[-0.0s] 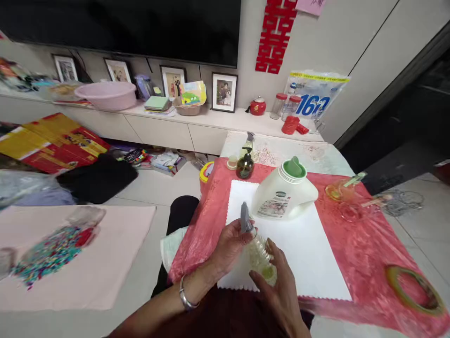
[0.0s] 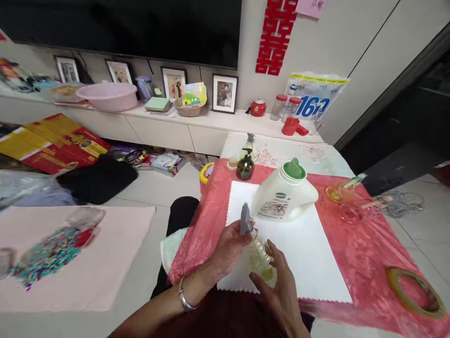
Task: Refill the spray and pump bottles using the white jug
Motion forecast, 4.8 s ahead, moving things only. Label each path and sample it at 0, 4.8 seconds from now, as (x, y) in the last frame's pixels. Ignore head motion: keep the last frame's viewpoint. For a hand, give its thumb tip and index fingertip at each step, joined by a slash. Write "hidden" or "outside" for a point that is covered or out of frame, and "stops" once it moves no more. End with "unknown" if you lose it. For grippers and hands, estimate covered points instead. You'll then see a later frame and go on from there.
yellow spray bottle with gray trigger head: (260, 258) (246, 179)
left hand: (256, 235)/(253, 225) (250, 189)/(243, 173)

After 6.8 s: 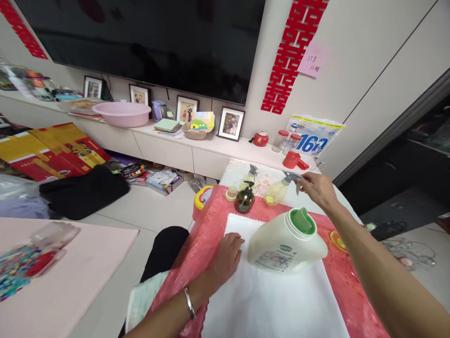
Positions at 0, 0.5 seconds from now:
yellow spray bottle with gray trigger head: (277, 192) (265, 189)
right hand: (298, 178)/(299, 183) (276, 177)/(281, 179)

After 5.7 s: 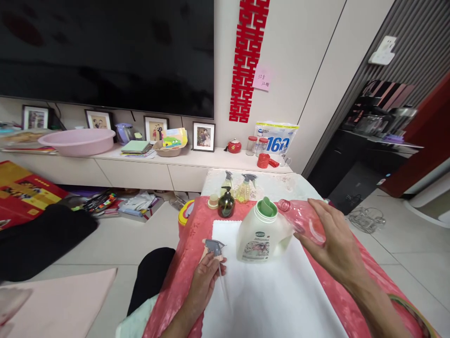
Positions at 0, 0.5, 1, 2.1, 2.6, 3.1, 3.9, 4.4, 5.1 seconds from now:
clear pink bottle: (306, 218) (295, 207) (294, 205) (290, 203) (288, 202) (287, 201) (286, 200) (286, 197) (289, 190)
right hand: (301, 227)/(309, 201) (300, 214)/(298, 192) (306, 212)/(294, 191) (309, 209)/(290, 189) (307, 206)/(288, 189) (304, 202)/(286, 190) (303, 200)/(281, 189) (299, 199)/(279, 189) (302, 198)/(277, 191)

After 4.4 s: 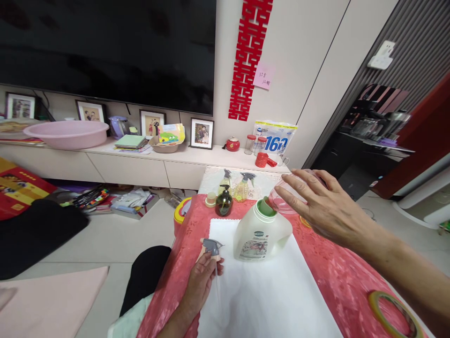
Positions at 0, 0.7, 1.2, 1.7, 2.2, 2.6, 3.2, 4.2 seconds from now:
clear pink bottle: (286, 197) (290, 189) (290, 196) (292, 294) (259, 304) (248, 305) (256, 309) (248, 303)
gray spray head with pink trigger and tube: (212, 246) (212, 246) (211, 247) (190, 232) (190, 234) (206, 242) (188, 236) (221, 255)
left hand: (216, 259)/(217, 255) (217, 259)/(218, 255) (217, 259)/(218, 256) (199, 236)/(200, 236) (202, 237)/(202, 235) (218, 251)/(215, 244) (199, 242)/(198, 240) (232, 269)/(233, 262)
right hand: (299, 199)/(279, 188) (302, 199)/(277, 190) (312, 200)/(291, 186) (293, 307)/(293, 268) (260, 315)/(262, 276) (246, 319)/(254, 276) (254, 321)/(261, 281) (242, 317)/(258, 274)

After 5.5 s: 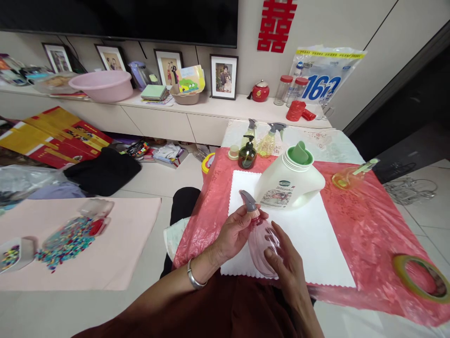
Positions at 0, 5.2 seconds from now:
left hand: (253, 214)/(259, 206) (243, 207)/(246, 199)

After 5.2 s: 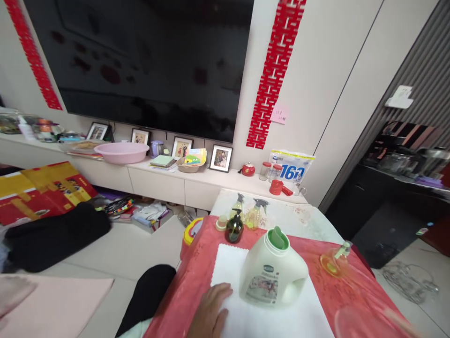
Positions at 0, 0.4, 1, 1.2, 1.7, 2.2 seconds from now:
clear pink bottle: hidden (312, 244) (255, 231) (254, 233) stops
gray spray head with pink trigger and tube: hidden (349, 231) (267, 215) (263, 217) (258, 214) (258, 214)
left hand: (226, 303)/(231, 289) (220, 314)/(231, 302) stops

